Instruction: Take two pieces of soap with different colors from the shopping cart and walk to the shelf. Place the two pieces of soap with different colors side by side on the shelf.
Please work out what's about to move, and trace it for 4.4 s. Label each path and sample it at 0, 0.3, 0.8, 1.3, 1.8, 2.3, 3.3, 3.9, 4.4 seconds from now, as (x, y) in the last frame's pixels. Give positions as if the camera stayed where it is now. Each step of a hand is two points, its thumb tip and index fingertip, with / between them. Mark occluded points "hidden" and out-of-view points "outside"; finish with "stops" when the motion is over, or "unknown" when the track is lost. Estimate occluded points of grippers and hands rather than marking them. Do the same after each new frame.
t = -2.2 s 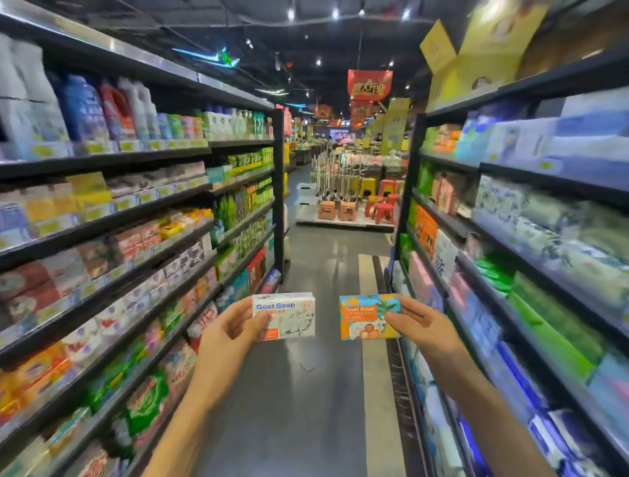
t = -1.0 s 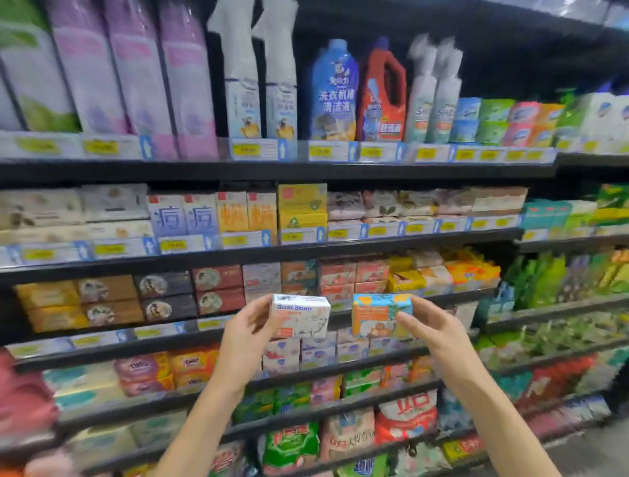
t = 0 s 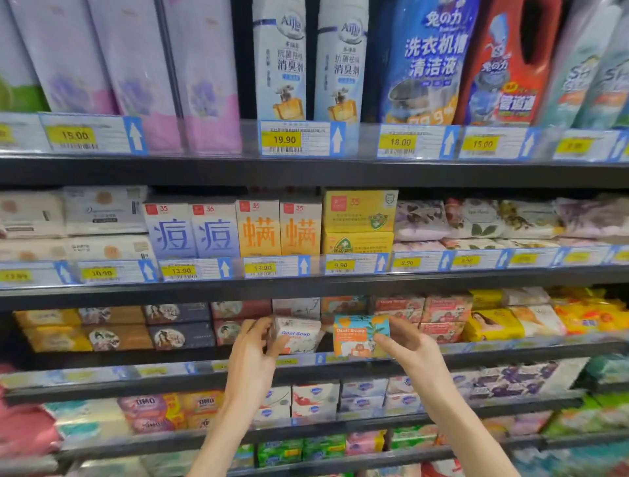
white Goat Soap box: (298, 335) (295, 337) (293, 336) (293, 336) (296, 336) (298, 334) (304, 358) hidden hidden
orange and teal Goat Soap box: (361, 335) (353, 332) (344, 331) (343, 334) (344, 335) (345, 330) (356, 352) hidden hidden
left hand: (285, 335)/(277, 323) (277, 341)/(268, 324) (276, 339)/(270, 327) (277, 339)/(270, 326) (278, 338)/(274, 324) (279, 339)/(275, 326) outside unknown
right hand: (375, 335)/(383, 315) (368, 334)/(376, 315) (360, 331)/(372, 311) (361, 342)/(364, 319) (366, 340)/(367, 325) (338, 355)/(335, 344) outside/(223, 461) unknown

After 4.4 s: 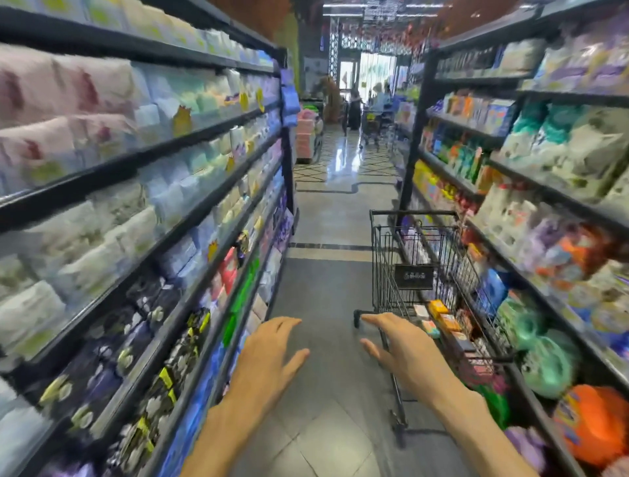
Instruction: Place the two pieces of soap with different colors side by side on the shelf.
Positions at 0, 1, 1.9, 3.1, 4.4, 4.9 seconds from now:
white Goat Soap box: (421, 311) (421, 311) (421, 311) (421, 311) (419, 304) (434, 289)
orange and teal Goat Soap box: (429, 329) (429, 329) (429, 329) (429, 329) (428, 328) (443, 314)
left hand: (307, 349)/(299, 323) (372, 210)/(373, 201) (445, 230)/(455, 228) (415, 304)/(431, 310) (415, 301)/(422, 300) (431, 286)/(436, 286)
right hand: (363, 342)/(364, 319) (393, 210)/(399, 202) (464, 233)/(478, 234) (431, 310)/(436, 317) (427, 326)/(437, 332) (442, 313)/(450, 317)

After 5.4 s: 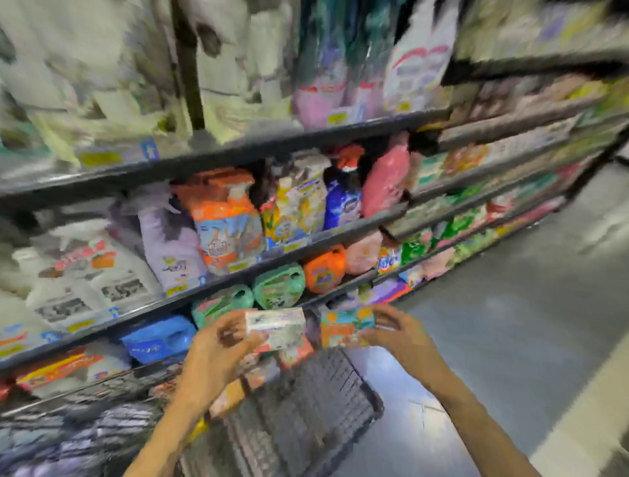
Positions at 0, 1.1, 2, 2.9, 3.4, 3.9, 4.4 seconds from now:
white Goat Soap box: (275, 329) outside outside (542, 92) (529, 93) stops
orange and teal Goat Soap box: (347, 327) outside outside (567, 86) (548, 90) (543, 90) (541, 89)
left hand: (261, 345)/(256, 323) outside outside (539, 93)/(534, 84) (528, 89)/(515, 88) (529, 92)/(513, 88) (524, 96)/(511, 93)
right hand: (367, 341)/(366, 319) outside outside (576, 87)/(570, 78) (557, 88)/(551, 81) (550, 88)/(545, 82) (548, 90)/(548, 80)

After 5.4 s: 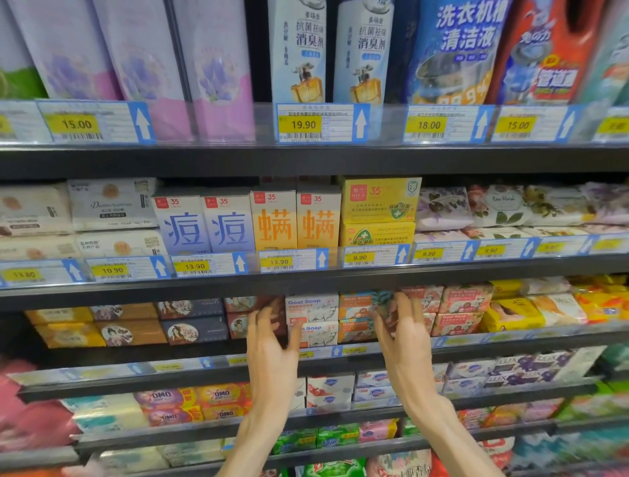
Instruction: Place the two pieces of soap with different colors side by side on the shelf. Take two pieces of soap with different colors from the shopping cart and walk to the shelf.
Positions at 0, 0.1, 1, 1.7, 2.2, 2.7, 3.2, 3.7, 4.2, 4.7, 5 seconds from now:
left hand: (297, 322)/(276, 304) (288, 335)/(273, 313) unknown
right hand: (376, 315)/(388, 297) (368, 324)/(375, 302) outside unknown

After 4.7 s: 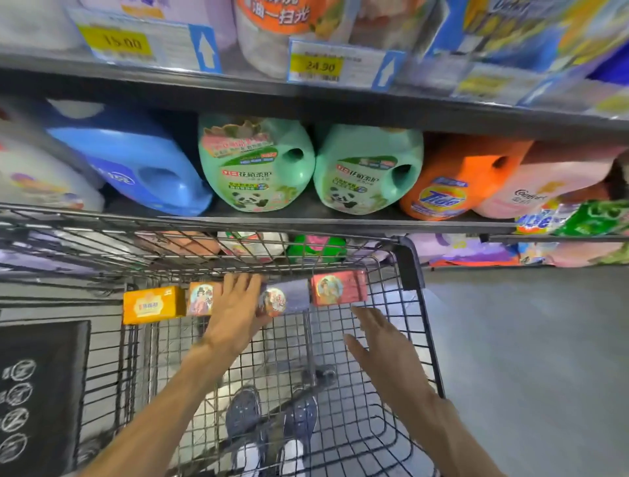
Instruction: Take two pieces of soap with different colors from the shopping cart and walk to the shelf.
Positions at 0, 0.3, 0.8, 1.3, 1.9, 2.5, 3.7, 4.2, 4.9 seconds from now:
dark blue soap box: (287, 297) (285, 300) (263, 315) (262, 319) (265, 327) outside hidden hidden hidden
red soap box: (339, 287) (339, 287) (332, 292) (327, 295) (329, 311) outside hidden hidden hidden
left hand: (274, 322)/(261, 286) (277, 322)/(271, 288) (255, 336)/(240, 302) (258, 337)/(240, 300) (252, 343)/(245, 313) (625, 451)/outside unknown
right hand: (347, 333)/(349, 302) (339, 307)/(345, 289) (329, 301)/(355, 271) (324, 303)/(344, 283) (339, 320)/(342, 306) outside unknown

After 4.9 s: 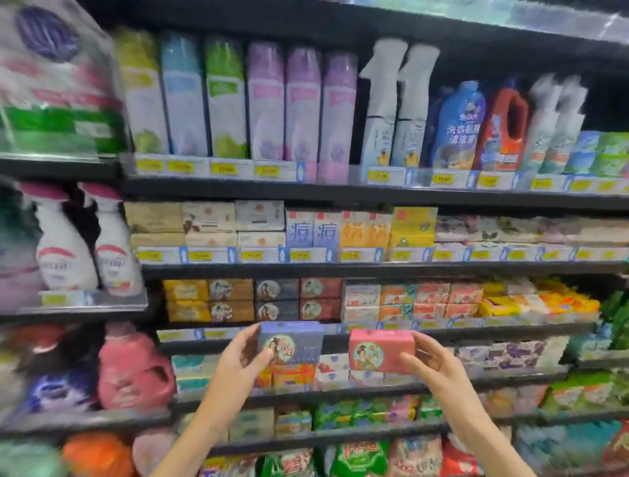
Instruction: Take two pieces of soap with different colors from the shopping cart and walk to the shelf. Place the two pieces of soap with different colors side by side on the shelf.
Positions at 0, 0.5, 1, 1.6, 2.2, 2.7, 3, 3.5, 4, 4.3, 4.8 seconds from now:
dark blue soap box: (291, 342) (272, 307) (280, 314) (277, 314) (276, 314) (279, 313) (279, 313) (277, 317) (277, 317) hidden hidden
red soap box: (381, 351) (332, 314) (328, 314) (324, 307) (321, 314) (322, 315) (322, 315) (321, 314) (321, 314) hidden hidden
left hand: (273, 347)/(264, 323) (257, 309)/(249, 292) (265, 317)/(259, 302) (264, 316)/(256, 306) (265, 317)/(256, 307) (267, 315)/(258, 306) (268, 316)/(258, 307) (242, 354)/(234, 332) outside outside unknown
right hand: (403, 357)/(405, 336) (348, 316)/(353, 300) (343, 314)/(349, 298) (338, 309)/(341, 294) (334, 319)/(335, 308) (341, 319)/(344, 313) (340, 321)/(343, 317) (294, 337)/(293, 323) outside outside unknown

